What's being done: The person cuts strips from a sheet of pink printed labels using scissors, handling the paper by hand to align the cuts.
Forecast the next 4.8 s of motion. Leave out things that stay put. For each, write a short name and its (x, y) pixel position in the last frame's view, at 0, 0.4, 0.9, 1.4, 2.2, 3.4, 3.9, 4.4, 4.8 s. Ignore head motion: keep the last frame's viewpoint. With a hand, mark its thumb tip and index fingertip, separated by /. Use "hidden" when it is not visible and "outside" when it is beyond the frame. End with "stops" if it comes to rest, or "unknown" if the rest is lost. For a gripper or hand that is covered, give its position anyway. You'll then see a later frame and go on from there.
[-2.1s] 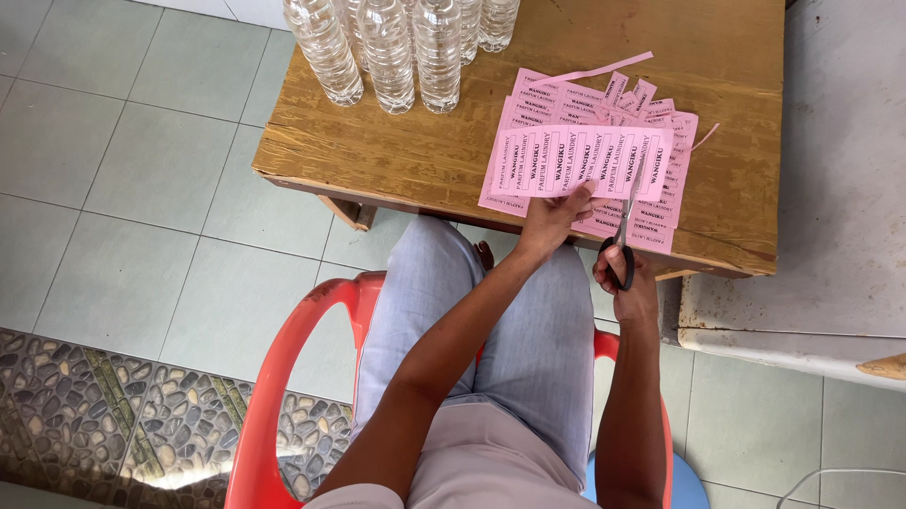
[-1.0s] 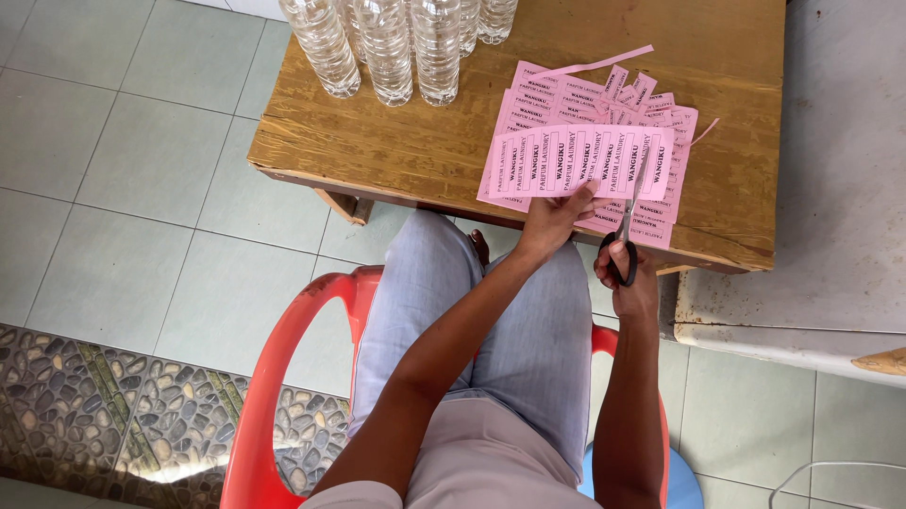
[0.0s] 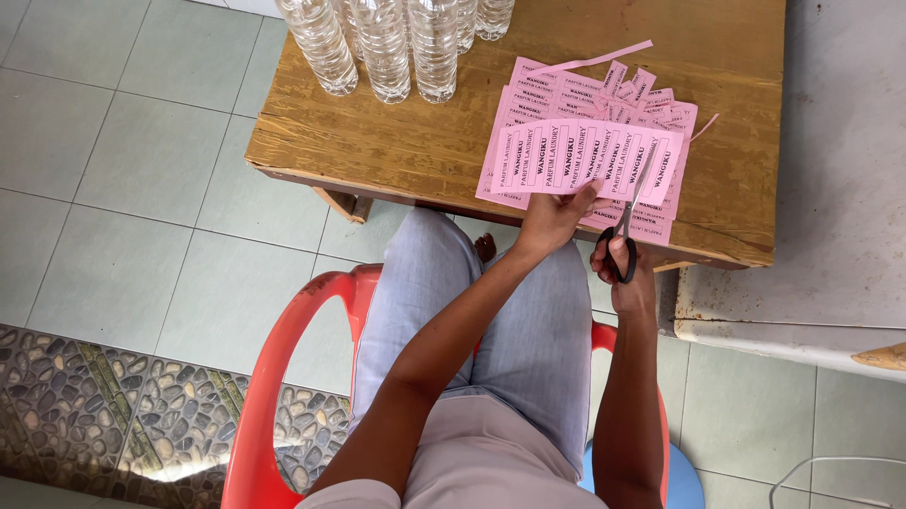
left hand: (601, 181)/(600, 173) (605, 178)/(605, 170) (607, 179)/(606, 172) (605, 180)/(604, 178) (603, 182)/(603, 174) (604, 198)/(606, 182) (610, 201)/(609, 181) (612, 198)/(610, 183) (604, 196)/(609, 182)

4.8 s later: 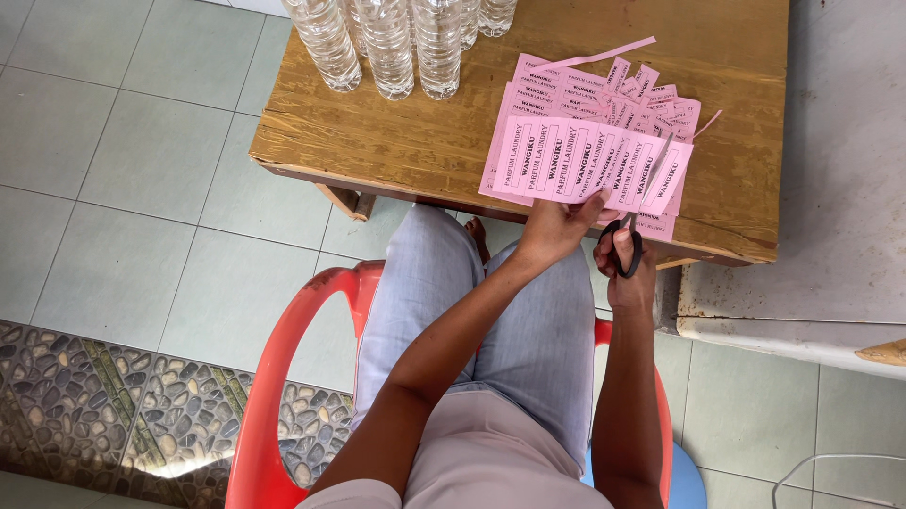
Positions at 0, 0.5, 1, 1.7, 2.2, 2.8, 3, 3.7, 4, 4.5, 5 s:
black-handled scissors: (633, 218) (632, 218) (631, 219) (635, 217) (637, 215) (636, 213) (633, 212) (606, 171) (645, 207) (600, 225) (616, 232)
pink printed label strip: (593, 163) (594, 165) (592, 165) (593, 169) (592, 168) (588, 169) (582, 169) (544, 151) (536, 159) (523, 220) (524, 223)
left hand: (607, 191)/(612, 177) (607, 195)/(608, 178) (604, 195)/(607, 181) (608, 199)/(610, 186) (610, 199)/(610, 187) (610, 199)/(610, 190) (608, 198)/(608, 193) (563, 170)/(564, 166) (550, 171)/(552, 167) (509, 218)/(506, 209) (519, 237)/(508, 225)
right hand: (622, 222)/(602, 248) (619, 224)/(605, 250) (618, 223)/(605, 252) (638, 225)/(603, 243) (631, 220)/(605, 244) (624, 217)/(605, 247) (621, 215)/(604, 246) (587, 181)/(584, 212) (617, 209)/(607, 214) (549, 234)/(561, 248) (568, 242)/(580, 254)

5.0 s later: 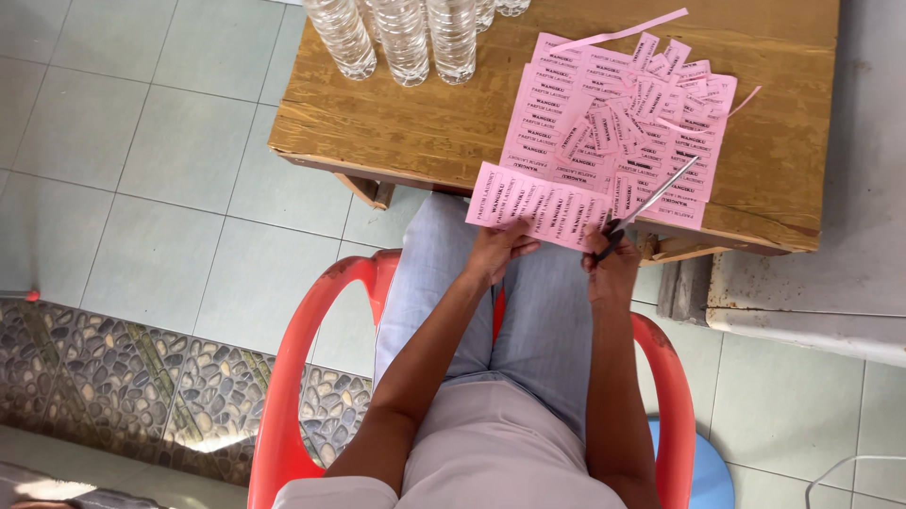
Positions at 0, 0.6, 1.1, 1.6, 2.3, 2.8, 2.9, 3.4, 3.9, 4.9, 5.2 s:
black-handled scissors: (634, 215) (628, 236) (572, 266) (584, 258) (599, 233) (603, 230) stops
pink printed label strip: (538, 206) (545, 169) (534, 151) (530, 152) (553, 159) stops
left hand: (533, 221)/(522, 209) (540, 183)/(535, 185) (528, 164)/(525, 165) (522, 165)/(518, 165) (543, 174)/(538, 165) (548, 177)/(542, 161) stops
right hand: (584, 225)/(596, 238) (600, 259)/(597, 249) (561, 288)/(555, 287) (576, 285)/(564, 290) (594, 260)/(575, 268) (599, 258)/(581, 266) (600, 258)/(582, 266) stops

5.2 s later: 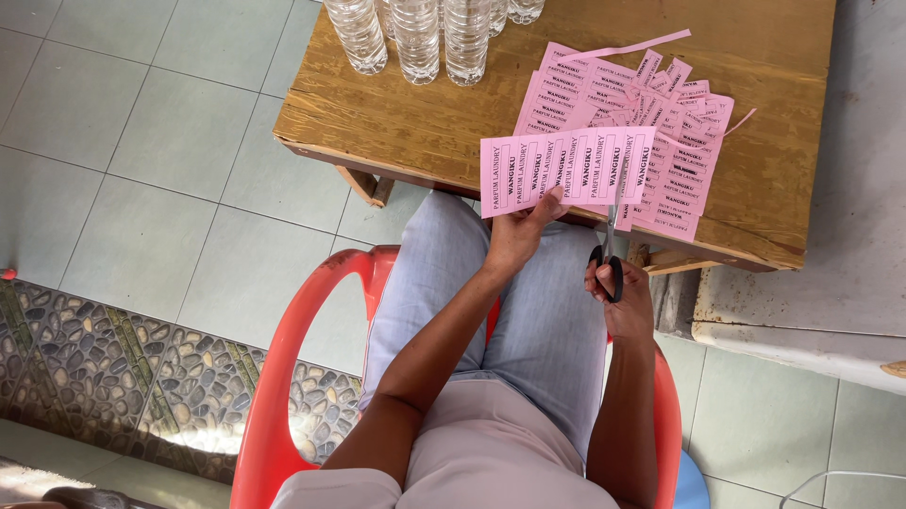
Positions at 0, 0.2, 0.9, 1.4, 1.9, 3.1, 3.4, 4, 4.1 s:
pink printed label strip: (566, 168) (568, 169) (568, 173) (571, 174) (578, 179) stops
left hand: (558, 186)/(551, 168) (558, 186)/(553, 169) (565, 192)/(564, 176) (565, 194)/(565, 176) (568, 200)/(568, 181) (568, 198)/(566, 178) (566, 199)/(566, 180) (571, 205)/(570, 183) (571, 207)/(569, 185)

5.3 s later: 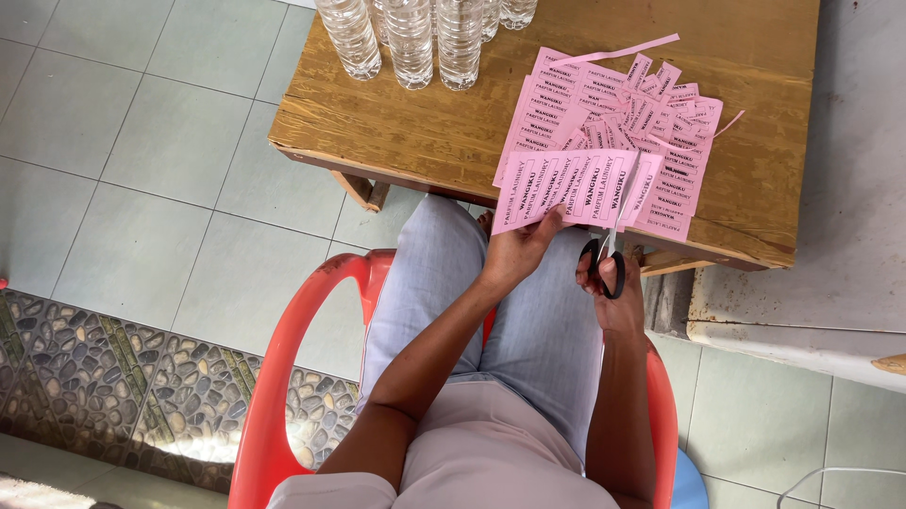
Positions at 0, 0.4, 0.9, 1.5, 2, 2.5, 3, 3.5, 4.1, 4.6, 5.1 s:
black-handled scissors: (612, 233) (617, 233) (620, 233) (617, 231) (616, 229) (621, 195) (629, 182) (599, 248) (589, 254) (612, 245) (607, 234)
pink printed label strip: (575, 188) (582, 196) (583, 196) (579, 193) (574, 191) (577, 152) (583, 129) (599, 150) (586, 153) (569, 157) (588, 169)
left hand: (564, 210)/(558, 182) (574, 215)/(569, 199) (572, 212)/(571, 197) (574, 211)/(571, 202) (570, 204)/(568, 192) (577, 171)/(581, 165) (583, 147)/(582, 142) (591, 156)/(582, 152) (588, 169)/(582, 163) (580, 172)/(575, 160) (597, 190)/(592, 170)
right hand: (606, 253)/(582, 266) (616, 250)/(582, 257) (612, 253)/(588, 265) (606, 248)/(588, 264) (602, 244)/(589, 264) (606, 206)/(597, 231) (607, 187)/(602, 203) (567, 269)/(565, 271) (571, 268)/(562, 285) (609, 265)/(571, 267) (601, 256)/(576, 265)

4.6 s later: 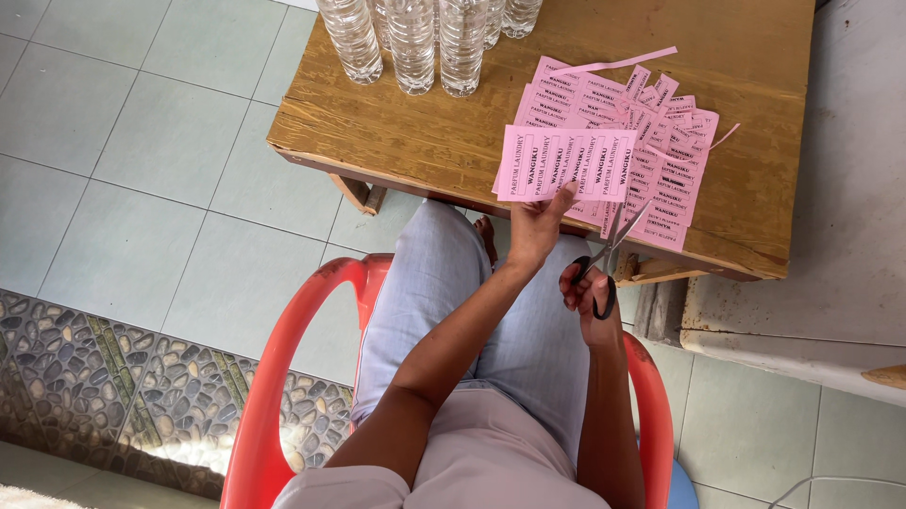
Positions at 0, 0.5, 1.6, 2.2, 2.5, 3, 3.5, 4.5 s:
pink printed label strip: (566, 164) (585, 177) stops
left hand: (577, 180)/(572, 168) (593, 198)/(588, 177) (596, 197)/(594, 185) (595, 195)/(592, 182) (594, 196)/(591, 182) (593, 197)/(592, 185) (591, 201)/(590, 188) (588, 206)/(587, 190)
right hand: (604, 272)/(566, 273) (596, 262)/(572, 271) (600, 262)/(575, 273) (597, 259)/(576, 272) (595, 259)/(577, 275) (591, 257)/(577, 277) (590, 258)/(577, 278) (595, 250)/(579, 273)

